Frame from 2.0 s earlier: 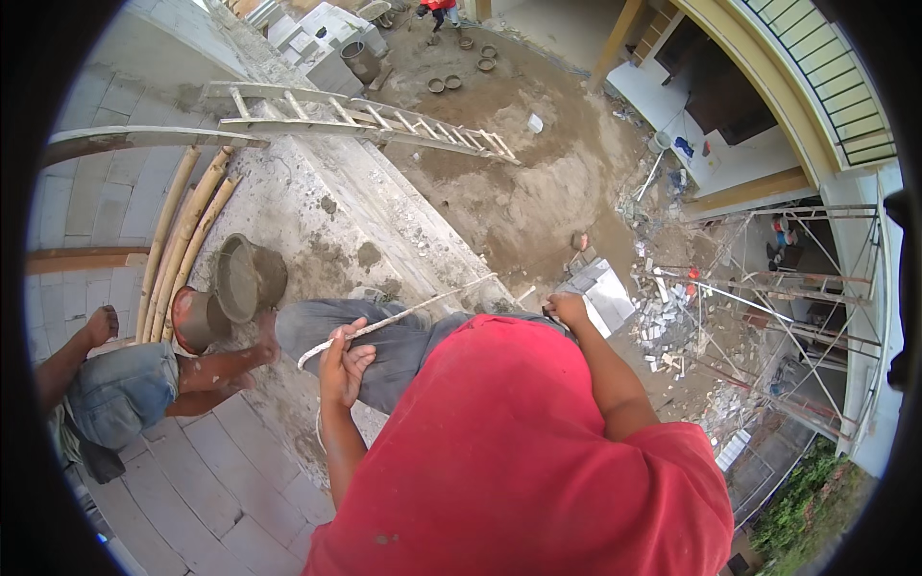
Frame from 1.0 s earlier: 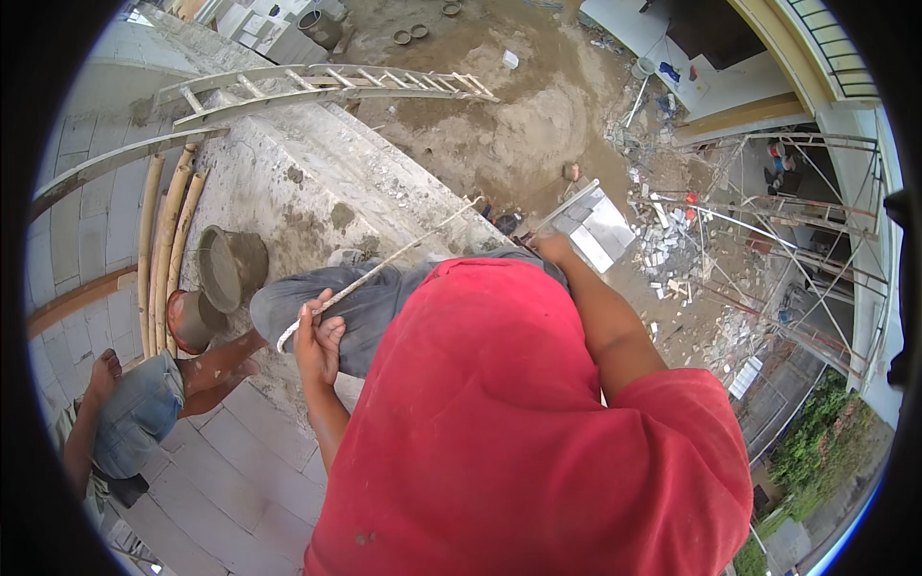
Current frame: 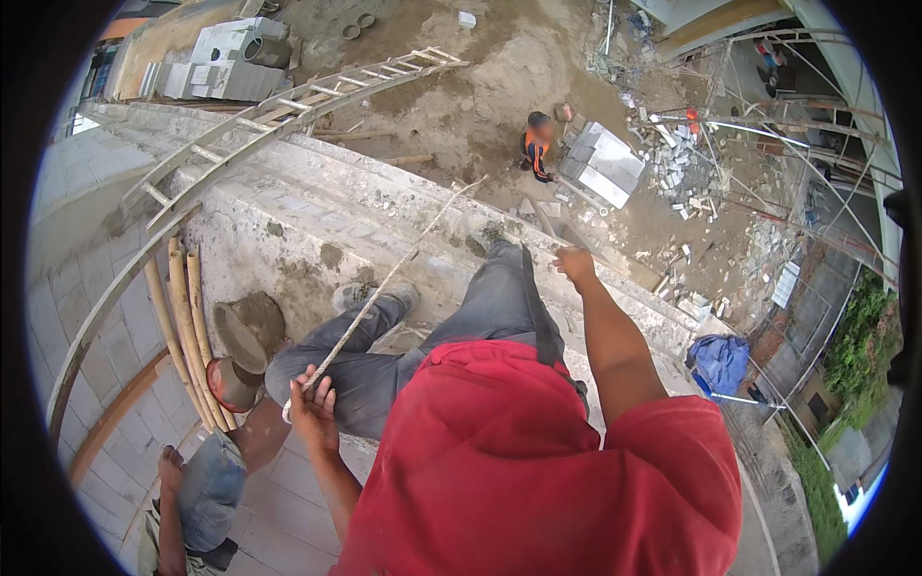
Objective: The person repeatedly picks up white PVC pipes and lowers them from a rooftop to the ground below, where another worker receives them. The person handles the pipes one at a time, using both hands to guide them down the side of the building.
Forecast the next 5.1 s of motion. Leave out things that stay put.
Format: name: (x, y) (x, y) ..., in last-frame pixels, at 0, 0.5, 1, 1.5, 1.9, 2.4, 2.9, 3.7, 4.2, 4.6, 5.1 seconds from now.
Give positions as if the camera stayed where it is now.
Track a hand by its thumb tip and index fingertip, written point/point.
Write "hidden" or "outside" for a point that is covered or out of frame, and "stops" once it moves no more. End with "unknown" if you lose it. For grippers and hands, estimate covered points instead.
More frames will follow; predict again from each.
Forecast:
white PVC pipe: (549, 226) (555, 198) (546, 197) (540, 200) (534, 200) (504, 208) (485, 206) (466, 196) (461, 202) (454, 199) (457, 192)
white rope with metal hook: (339, 346) (348, 313) (344, 276) (353, 259) (363, 241) (364, 244) (363, 240) (362, 239) (366, 243) (352, 228) (352, 226)
left hand: (289, 382)/(302, 378) (258, 361)/(265, 357) (262, 313)/(265, 324) (295, 254)/(302, 265) (352, 230)/(354, 247) (364, 241)/(361, 249) (370, 237)/(367, 245) (371, 236)/(367, 239) (373, 241)/(365, 250) (365, 243)/(357, 222) (362, 243)/(355, 223)
right hand: (557, 253)/(555, 260) (566, 245)/(571, 248) (560, 234)/(577, 229) (553, 238)/(569, 239) (557, 219)/(556, 231) (525, 226)/(532, 233) (503, 213)/(512, 220) (478, 224)/(475, 228) (470, 220)/(467, 225) (462, 216)/(460, 221) (461, 212)/(460, 216)

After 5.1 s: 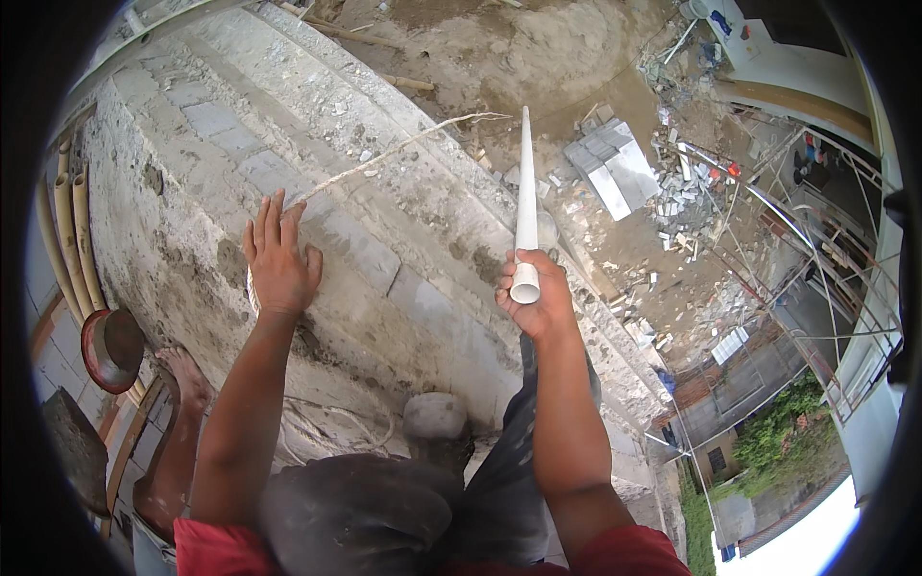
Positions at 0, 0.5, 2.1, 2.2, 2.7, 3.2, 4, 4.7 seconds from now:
white PVC pipe: (526, 206) (496, 207) (483, 210) (486, 216) (518, 241) (512, 211) (488, 247) (551, 216)
white rope with metal hook: (288, 206) (447, 383) (390, 362) (413, 362) (425, 349) (390, 291) (431, 361) (404, 305)
left hand: (302, 244)/(295, 202) (348, 442)/(316, 451) (272, 475)/(282, 477) (276, 522)/(278, 527) (399, 216)/(409, 234) (463, 253)/(477, 251) (285, 400)/(312, 414) (473, 318)/(495, 302)
right hand: (521, 252)/(514, 255) (485, 245)/(467, 252) (477, 246)/(457, 250) (469, 249)/(454, 255) (510, 273)/(488, 275) (519, 268)/(491, 269) (488, 272)/(464, 276) (552, 284)/(526, 279)

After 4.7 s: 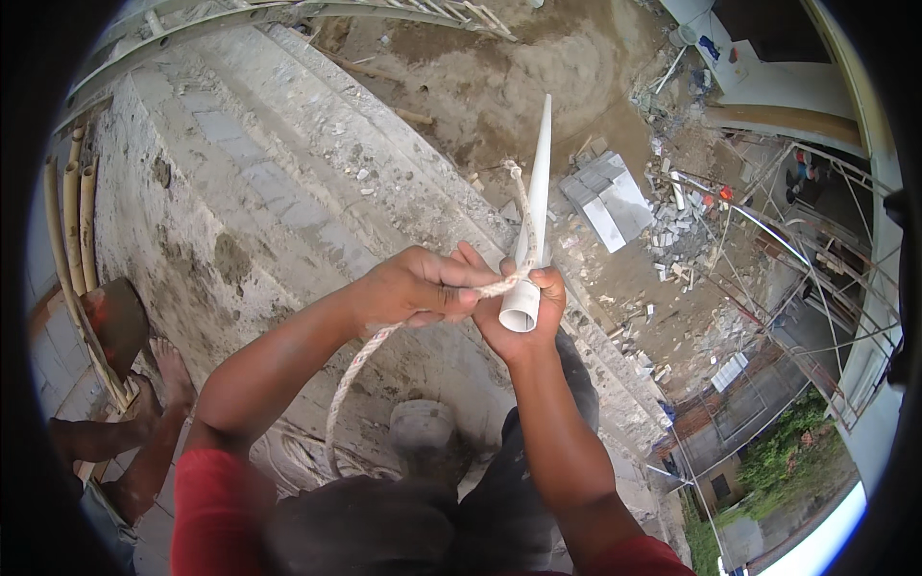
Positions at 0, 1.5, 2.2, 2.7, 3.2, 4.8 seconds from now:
white PVC pipe: (534, 213) (501, 213) (528, 214) (487, 211) (501, 238) (531, 232)
white rope with metal hook: (396, 325) (272, 294) (295, 406) (320, 475) stops
left hand: (458, 310)/(481, 299) (188, 449)/(179, 412) unknown
right hand: (537, 280)/(512, 275) (530, 251)/(509, 244) (553, 255)/(543, 257) (498, 245)/(495, 252) (507, 278)/(504, 281) (551, 279)/(555, 283)

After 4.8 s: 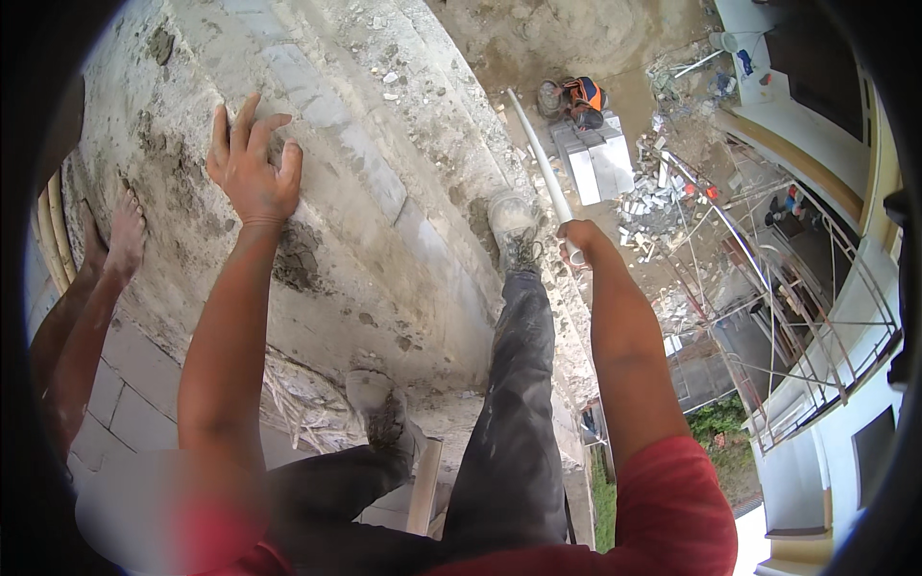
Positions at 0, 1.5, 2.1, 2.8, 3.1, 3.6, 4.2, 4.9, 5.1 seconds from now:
white PVC pipe: (550, 181) (536, 155) (552, 170) (669, 494) (666, 475) (731, 440) (774, 543) hidden hidden
bucket of mortar with yellow handle: (549, 98) (549, 98) (498, 104) (424, 340) (517, 195) (514, 201) (587, 223) hidden (159, 528)
left hand: (288, 141)/(285, 116) (244, 154)/(241, 128) (280, 145)/(280, 133) (639, 432)/(670, 415) (632, 433)/(636, 426) (714, 525)/(751, 505) (716, 434)/(722, 398) unknown
right hand: (558, 233)/(559, 236) (548, 207)/(547, 207) (577, 215)/(578, 219) unknown

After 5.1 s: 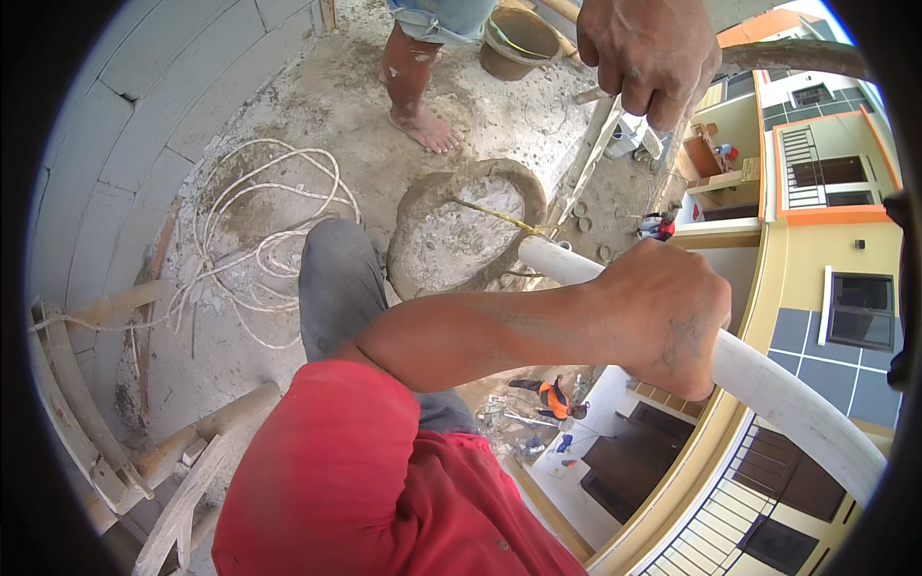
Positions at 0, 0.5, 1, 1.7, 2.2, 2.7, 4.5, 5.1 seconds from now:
white PVC pipe: (720, 353) (646, 173) (731, 383) (680, 532) (635, 453) (536, 470) hidden (457, 418)
bucket of mortar with yellow handle: (465, 230) (415, 175) (422, 35) stops
left hand: (674, 370)/(673, 344) (512, 172)/(509, 161) (521, 340)/(525, 321) (588, 462)/(600, 432) (659, 508)/(665, 482) (528, 489)/(542, 483) (432, 172)/(427, 163) (368, 181)/(367, 174)

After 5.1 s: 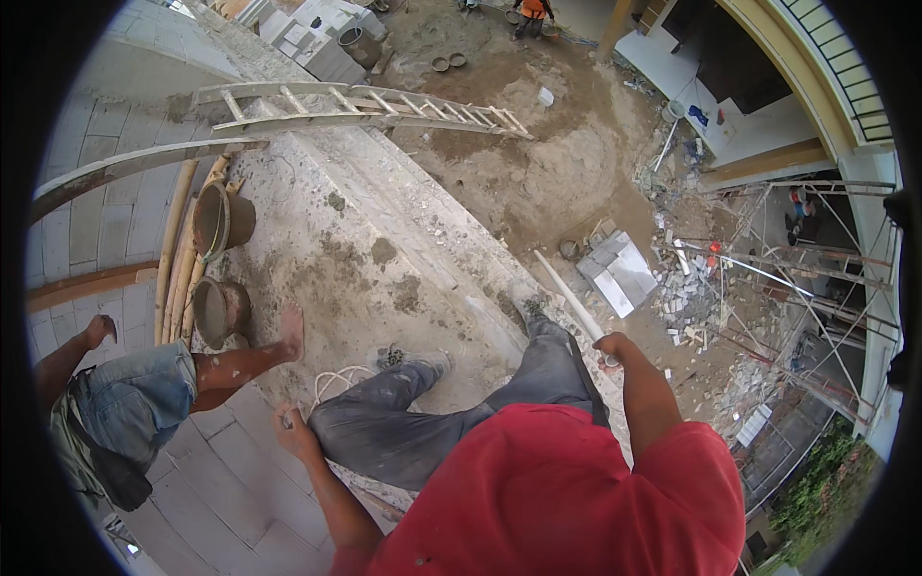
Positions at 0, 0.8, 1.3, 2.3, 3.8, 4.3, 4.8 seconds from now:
white PVC pipe: (573, 302) (546, 286) (544, 278) (528, 262) (536, 268) stops
left hand: (292, 408)/(290, 405) (297, 406)/(297, 406) (333, 320)/(321, 308) (374, 244)/(348, 249) (365, 246)/(345, 249) stops
right hand: (594, 347)/(598, 349) (559, 314)/(563, 317) (556, 306)/(558, 306) (542, 279)/(546, 281) (550, 295)/(552, 296) stops

